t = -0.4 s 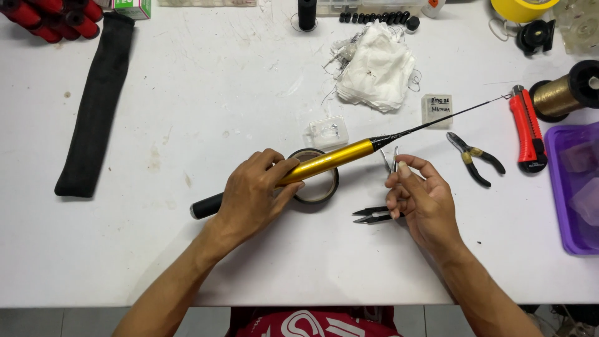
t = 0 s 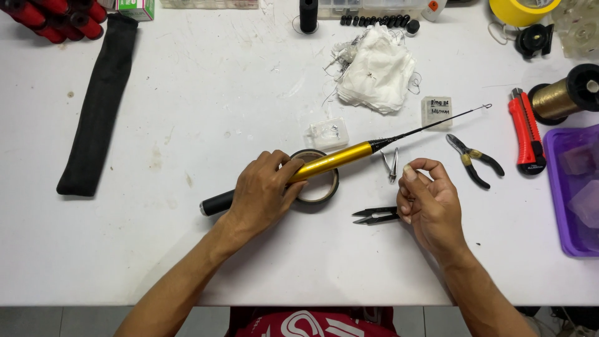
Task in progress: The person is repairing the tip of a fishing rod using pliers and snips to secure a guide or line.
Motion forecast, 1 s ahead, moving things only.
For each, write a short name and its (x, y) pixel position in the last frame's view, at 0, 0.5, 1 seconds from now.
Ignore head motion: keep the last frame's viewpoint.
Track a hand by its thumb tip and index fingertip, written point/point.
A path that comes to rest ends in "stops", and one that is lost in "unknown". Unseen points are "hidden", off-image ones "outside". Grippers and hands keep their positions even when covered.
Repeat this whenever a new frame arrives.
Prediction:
left hand: (301, 182)/(301, 165) (303, 184)/(299, 163) (314, 179)/(304, 149)

